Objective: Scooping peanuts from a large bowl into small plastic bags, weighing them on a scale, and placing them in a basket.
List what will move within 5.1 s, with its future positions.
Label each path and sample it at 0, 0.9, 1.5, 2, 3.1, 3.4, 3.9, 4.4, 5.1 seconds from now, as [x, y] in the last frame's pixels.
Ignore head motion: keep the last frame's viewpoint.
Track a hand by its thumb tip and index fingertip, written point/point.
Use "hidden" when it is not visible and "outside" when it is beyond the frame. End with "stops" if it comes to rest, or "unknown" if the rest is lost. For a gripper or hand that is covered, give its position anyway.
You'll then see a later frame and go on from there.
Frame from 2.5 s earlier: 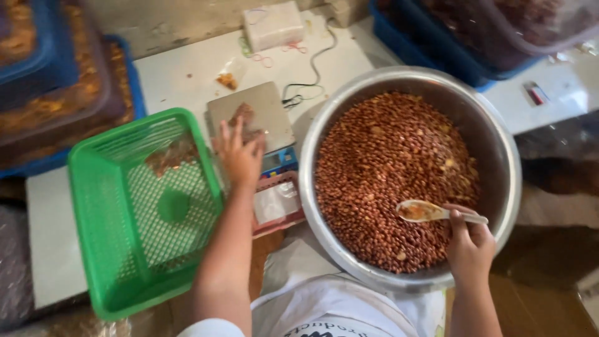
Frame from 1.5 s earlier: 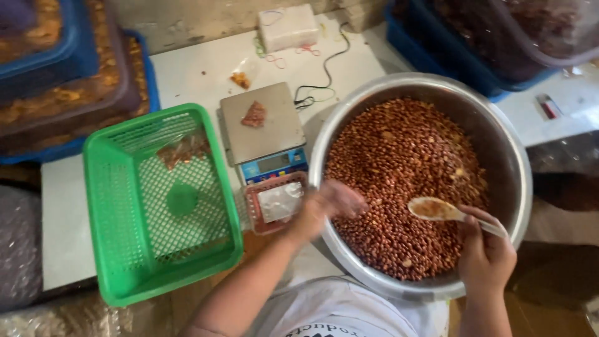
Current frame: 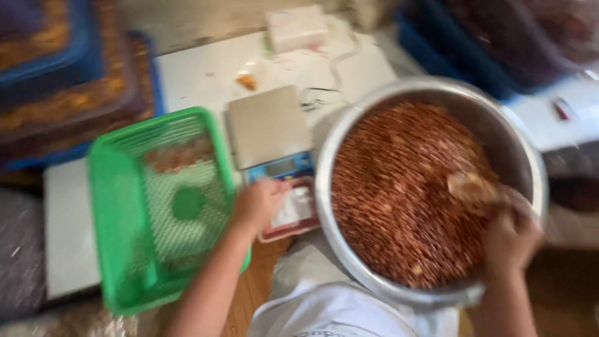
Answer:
white plastic spoon: [489, 194] [462, 223] [470, 201] [475, 201] [437, 218] [441, 209] [436, 213] [452, 203] [469, 200]
small clear peanut bag: [288, 198] [281, 168] [399, 224] [395, 219] [289, 139] [280, 133] stops
small clear peanut bag: hidden hidden hidden hidden hidden [281, 195] [288, 182] [379, 216] [365, 211]
left hand: [287, 192]/[286, 195] [277, 171]/[292, 163] [400, 228]/[398, 230] [402, 233]/[388, 229] [294, 142]/[292, 126] [291, 225]/[289, 202] [277, 168]/[296, 187] [388, 230]/[381, 219] [369, 202]/[374, 202]
right hand: [504, 204]/[500, 192] [478, 218]/[468, 214] [492, 195]/[481, 191] [496, 201]/[483, 196] [453, 213]/[443, 218] [459, 206]/[450, 205] [455, 210]/[443, 205] [473, 202]/[459, 197] [490, 201]/[481, 195]

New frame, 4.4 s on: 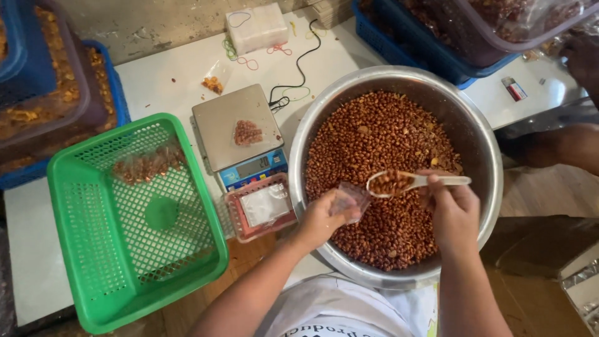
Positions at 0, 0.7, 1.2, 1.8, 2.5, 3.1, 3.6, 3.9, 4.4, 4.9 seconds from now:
white plastic spoon: [415, 181] [430, 177] [442, 196] [455, 200] [462, 208] [461, 206] [460, 202] [440, 166] [421, 200] [434, 184]
small clear peanut bag: [248, 133] [248, 133] [249, 131] [348, 196] [271, 160] [214, 132] [182, 171] [182, 177] stops
small clear peanut bag: [349, 201] [335, 197] [226, 121] [226, 124] [226, 124] [233, 140] [185, 179] stops
small clear peanut bag: hidden hidden hidden hidden hidden hidden hidden [270, 195] [261, 181] [368, 206]
left hand: [360, 214]/[353, 204] [340, 189]/[344, 188] [259, 139]/[258, 132] [347, 189]/[356, 171] [260, 153]/[267, 151] [218, 129]/[202, 117] [162, 166]/[173, 159] [271, 213]/[272, 197] [255, 179]/[268, 181] [381, 217]/[370, 209]
right hand: [433, 178]/[421, 175] [449, 175]/[440, 171] [459, 194]/[451, 189] [473, 198]/[465, 194] [480, 207]/[471, 203] [476, 205]/[471, 202] [475, 198]/[469, 194] [450, 176]/[442, 163] [437, 193]/[428, 195] [450, 182]/[436, 183]

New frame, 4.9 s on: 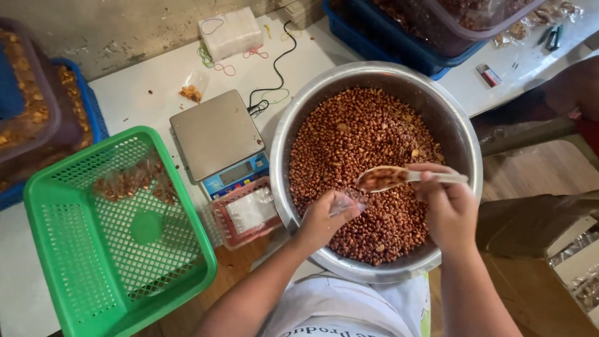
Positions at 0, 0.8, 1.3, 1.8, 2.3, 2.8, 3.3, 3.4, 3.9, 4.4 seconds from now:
white plastic spoon: [408, 176] [385, 186] [388, 179] [380, 183] [372, 187] [426, 188] [431, 192] [431, 191] [450, 199] [407, 206]
small clear peanut bag: [346, 203] [253, 134] [219, 139] [219, 139] [219, 139] [219, 139] [239, 142] [270, 151] [340, 214] [211, 158]
small clear peanut bag: hidden hidden [241, 200] [251, 185] [344, 199] [217, 123] [202, 129] stops
left hand: [362, 213]/[351, 206] [263, 126]/[267, 131] [259, 226]/[251, 202] [240, 172]/[239, 174] [358, 222]/[350, 201] [226, 112]/[228, 110] [222, 134]/[226, 129] [249, 142]/[260, 144] [335, 183]/[354, 197] [226, 148]/[220, 133]
right hand: [423, 173]/[410, 175] [386, 183]/[379, 183] [403, 173]/[395, 172] [395, 177]/[387, 174] [380, 189]/[368, 183] [443, 192]/[437, 183] [448, 194]/[441, 186] [449, 194]/[441, 187] [468, 201]/[459, 194] [415, 204]/[409, 203]

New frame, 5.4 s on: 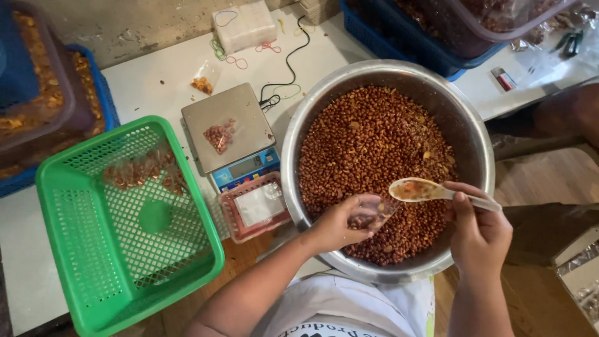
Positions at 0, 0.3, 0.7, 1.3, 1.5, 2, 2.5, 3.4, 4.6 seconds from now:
white plastic spoon: [442, 193] [426, 188] [425, 191] [448, 194] [451, 197] [445, 190] [451, 180] [418, 190] [416, 151]
small clear peanut bag: [221, 137] [221, 137] [221, 137] [221, 137] [221, 137] [169, 164] [152, 186] [157, 186] [157, 186]
small clear peanut bag: [372, 214] [357, 189] [367, 207] [334, 190] [236, 136] [173, 160] [156, 180] [169, 181] [169, 181]
small clear peanut bag: hidden hidden hidden hidden hidden hidden hidden [280, 188] [363, 197]
left hand: [370, 237]/[379, 201] [367, 203]/[368, 189] [365, 231]/[375, 203] [335, 189]/[343, 190] [260, 143]/[262, 136] [156, 155]/[151, 152] [180, 173]/[163, 163] [280, 175]/[287, 175] [369, 193]/[377, 187]
right hand: [458, 194]/[447, 188] [434, 192]/[427, 184] [438, 191]/[426, 187] [466, 190]/[456, 184] [468, 194]/[461, 188] [464, 185]/[456, 182] [461, 179]/[460, 172] [433, 183]/[424, 184] [412, 157]/[408, 146]

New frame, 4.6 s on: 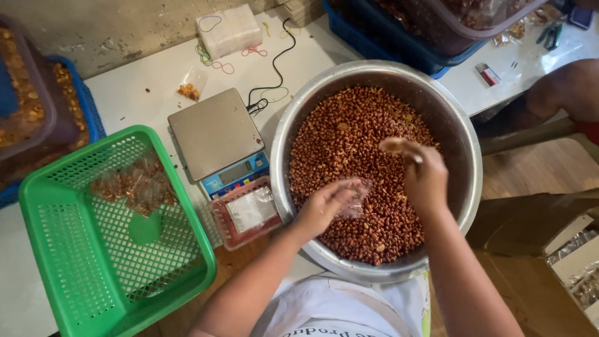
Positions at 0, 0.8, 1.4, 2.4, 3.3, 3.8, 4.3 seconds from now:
white plastic spoon: [402, 150] [392, 181] [394, 181] [422, 186] [432, 194] [406, 204] [423, 192]
small clear peanut bag: [351, 198] [220, 138] [220, 138] [220, 138] [338, 206] [213, 155] [202, 145]
small clear peanut bag: hidden [241, 201] [287, 191] [200, 125] [196, 128] [196, 128] [261, 125]
left hand: [357, 194]/[366, 187] [252, 218]/[257, 205] [295, 187]/[297, 193] [220, 127]/[224, 128] [331, 180]/[343, 187] [223, 151]/[227, 143] [253, 117]/[247, 99]
right hand: [398, 156]/[394, 145] [403, 174]/[393, 177] [409, 173]/[402, 177] [439, 188]/[431, 181] [450, 195]/[440, 190] [414, 205]/[404, 202] [440, 189]/[428, 186]

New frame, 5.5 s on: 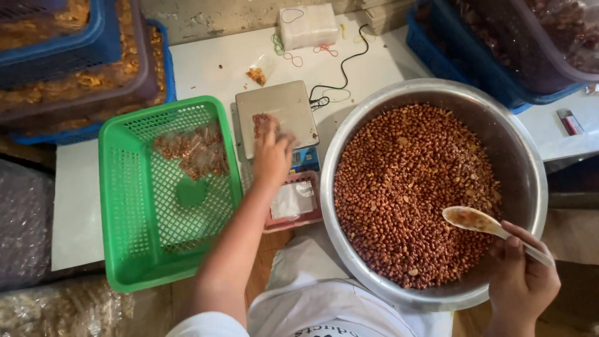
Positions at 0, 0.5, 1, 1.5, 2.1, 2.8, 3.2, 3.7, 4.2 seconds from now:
white plastic spoon: [496, 229] [497, 229] [508, 240] [508, 240] [511, 243] [501, 230] [484, 192] [447, 214] [469, 203]
small clear peanut bag: [263, 129] [354, 171] [378, 215] [365, 213] [268, 134] [187, 164] [177, 172] stops
small clear peanut bag: [277, 134] [276, 134] [276, 134] [276, 134] [276, 130] [198, 157] [199, 165] stops
small clear peanut bag: hidden hidden hidden hidden hidden hidden hidden [294, 193] [389, 215]
left hand: [296, 144]/[296, 139] [338, 155]/[344, 160] [376, 200]/[385, 198] [367, 190]/[378, 203] [285, 123]/[288, 118] [200, 177]/[181, 162] [254, 167]/[247, 151] [287, 193]/[293, 182] [397, 227]/[396, 222]
right hand: [515, 234]/[508, 226] [519, 235]/[511, 228] [531, 245]/[521, 237] [530, 245]/[522, 236] [533, 249]/[524, 239] [526, 231]/[515, 223] [500, 205]/[492, 186] [455, 211]/[445, 218] [490, 197]/[477, 201]

